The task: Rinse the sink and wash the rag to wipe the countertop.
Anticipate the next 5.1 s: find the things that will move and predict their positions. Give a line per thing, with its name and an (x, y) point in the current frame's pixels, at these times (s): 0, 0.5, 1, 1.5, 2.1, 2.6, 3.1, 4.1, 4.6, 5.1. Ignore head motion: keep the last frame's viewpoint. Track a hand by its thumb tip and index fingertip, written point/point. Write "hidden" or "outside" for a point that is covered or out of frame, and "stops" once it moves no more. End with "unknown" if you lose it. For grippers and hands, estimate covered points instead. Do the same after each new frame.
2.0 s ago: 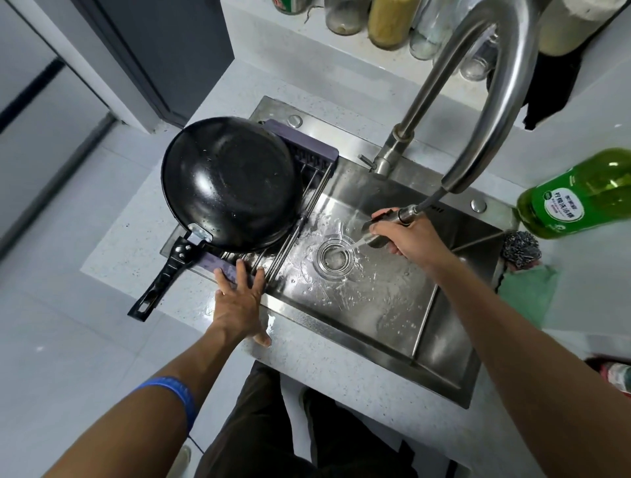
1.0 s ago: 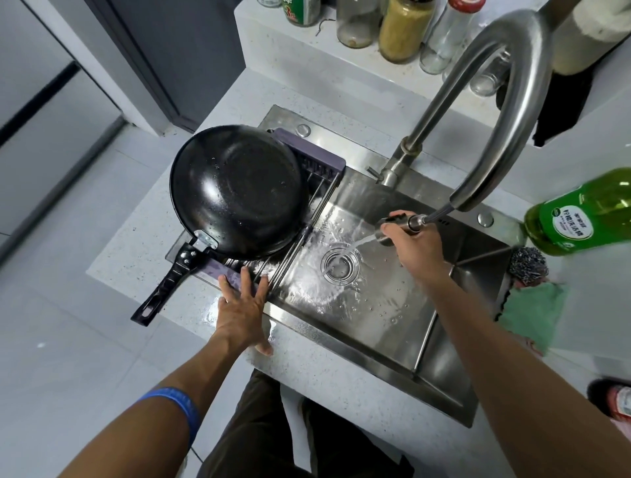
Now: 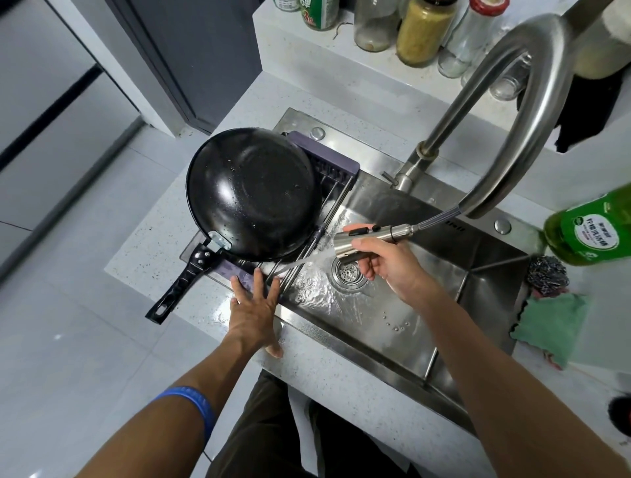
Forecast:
steel pull-out faucet sprayer: (365, 240) (366, 241) (371, 239) (379, 202) (465, 235) (469, 266) (457, 264) (427, 274) (402, 267) (385, 244)
left hand: (283, 353)/(276, 276) (284, 353)/(276, 276) (285, 352)/(278, 276) (285, 352)/(278, 276) (281, 349)/(279, 275) (282, 352)/(278, 276) (285, 354)/(278, 276) (285, 353)/(279, 275) (284, 353)/(278, 275) (289, 327)/(293, 283)
right hand: (352, 245)/(344, 243) (351, 245)/(345, 247) (361, 241)/(354, 235) (363, 206)/(365, 191) (451, 232)/(456, 240) (448, 268)/(465, 275) (436, 264)/(443, 277) (405, 274)/(418, 280) (388, 264)/(400, 276) (369, 236)/(383, 254)

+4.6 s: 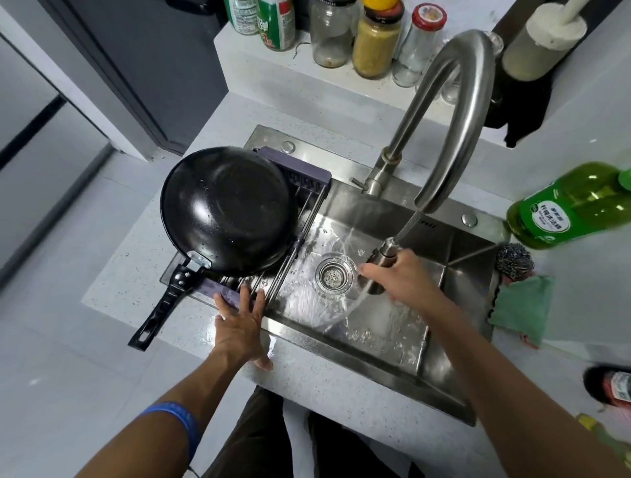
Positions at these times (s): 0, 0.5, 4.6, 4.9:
steel pull-out faucet sprayer: (378, 267) (358, 247) (380, 235) (380, 235)
left hand: (274, 365)/(261, 288) (277, 339)/(277, 295) (356, 253)/(357, 248) (357, 290)/(360, 289)
right hand: (364, 266)/(377, 276) (343, 241)/(357, 256) (351, 251)/(337, 248) (362, 283)/(354, 282)

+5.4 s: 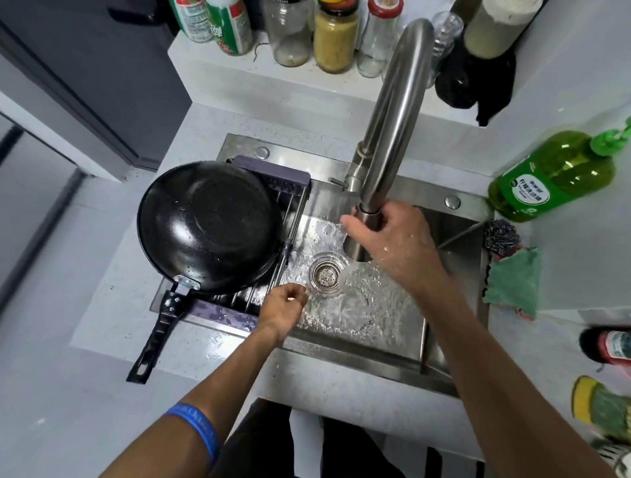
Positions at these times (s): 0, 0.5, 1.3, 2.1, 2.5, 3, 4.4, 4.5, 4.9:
steel pull-out faucet sprayer: (362, 235) (413, 225) (396, 270) (376, 274) (374, 270) (386, 252) (417, 220) (414, 225) (408, 226)
left hand: (306, 296)/(309, 297) (273, 320)/(272, 322) (261, 328)/(264, 314) (256, 326)/(259, 316) (255, 324)/(258, 314) (253, 324)/(257, 313) (256, 328)/(258, 319) (256, 328)/(259, 319) (321, 324)/(318, 309)
right hand: (347, 222)/(361, 233) (394, 225)/(406, 232) (389, 267)/(393, 276) (368, 268)/(371, 276) (367, 263)/(367, 269) (371, 251)/(367, 247) (405, 193)/(412, 220) (401, 194)/(410, 220) (442, 292)/(445, 283)

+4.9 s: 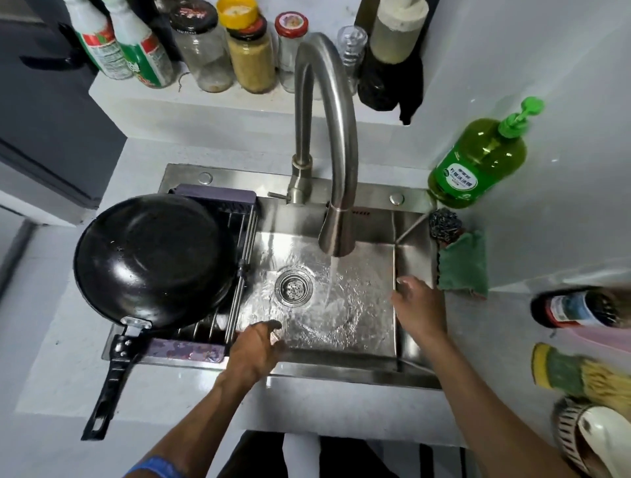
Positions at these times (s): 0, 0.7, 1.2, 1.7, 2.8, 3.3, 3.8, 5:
green and pink rag: (462, 262) (454, 273) (457, 290) (335, 287) (325, 265) (332, 286) hidden (384, 299)
left hand: (282, 340)/(279, 325) (325, 340)/(326, 330) (335, 339)/(342, 332) (321, 270)/(339, 278) (328, 269)/(340, 264) (332, 264)/(346, 286) (327, 281)/(333, 277) (385, 272)/(386, 281)
right hand: (393, 288)/(397, 278) (443, 296)/(445, 298) (465, 261)/(459, 268) (339, 273)/(332, 270) (334, 264)/(328, 262) (344, 270)/(360, 260) (327, 287)/(322, 290) (395, 323)/(393, 293)

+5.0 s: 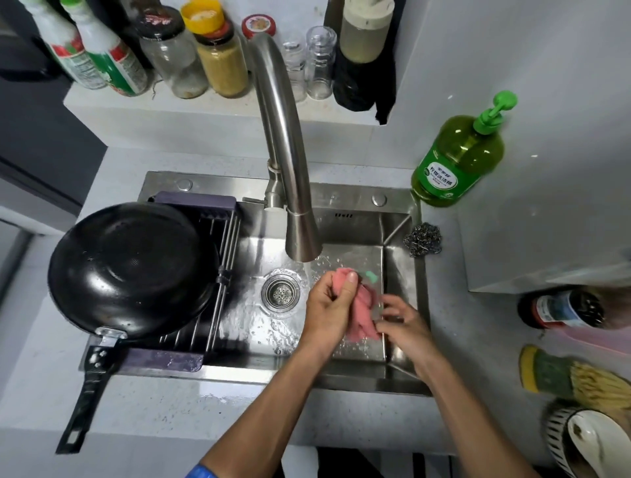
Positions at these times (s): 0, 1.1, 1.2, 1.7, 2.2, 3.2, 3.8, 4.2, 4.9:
green and pink rag: (356, 304) (393, 287) (403, 292) (430, 293) (425, 302) (452, 290) (453, 324) (458, 341) (326, 405)
left hand: (355, 276)/(358, 285) (355, 284)/(370, 275) (360, 283)/(376, 272) (398, 276)/(409, 259) (396, 273)/(399, 275) (434, 268)/(431, 242) (376, 327)/(384, 305) (361, 342)/(369, 320) (275, 403)/(286, 375)
right hand: (372, 327)/(371, 296) (429, 313)/(434, 306) (435, 313)/(436, 302) (466, 320)/(472, 306) (453, 323)/(457, 324) (430, 291)/(439, 267) (435, 327)/(446, 306) (436, 338)/(454, 318) (309, 430)/(316, 395)

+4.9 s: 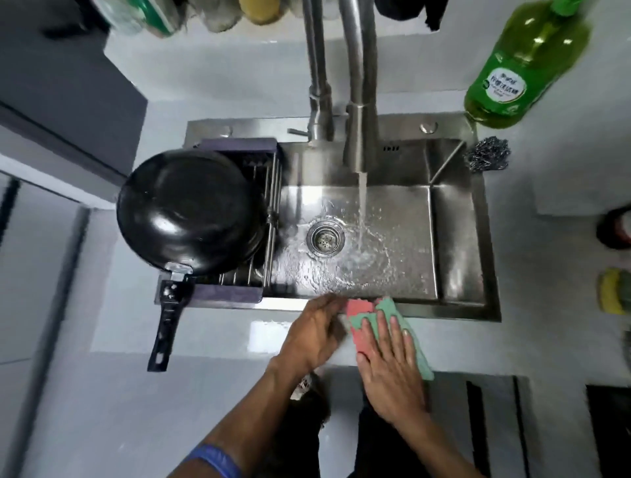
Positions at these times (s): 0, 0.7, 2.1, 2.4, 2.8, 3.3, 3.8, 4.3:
green and pink rag: (385, 330) (244, 329) (124, 256) (136, 211) (135, 167) (170, 119) (255, 108) (287, 111)
left hand: (336, 325)/(345, 300) (170, 353)/(157, 328) (122, 283)/(121, 257) (128, 232)/(129, 204) (127, 177)/(124, 158) (171, 145)/(172, 147) (185, 144)/(177, 147) (214, 150)/(217, 124)
right hand: (370, 351)/(374, 322) (258, 361)/(261, 337) (151, 299)/(180, 313) (96, 232)/(115, 242) (122, 170)/(128, 175) (180, 135)/(172, 123) (244, 128)/(253, 116) (275, 140)/(284, 113)

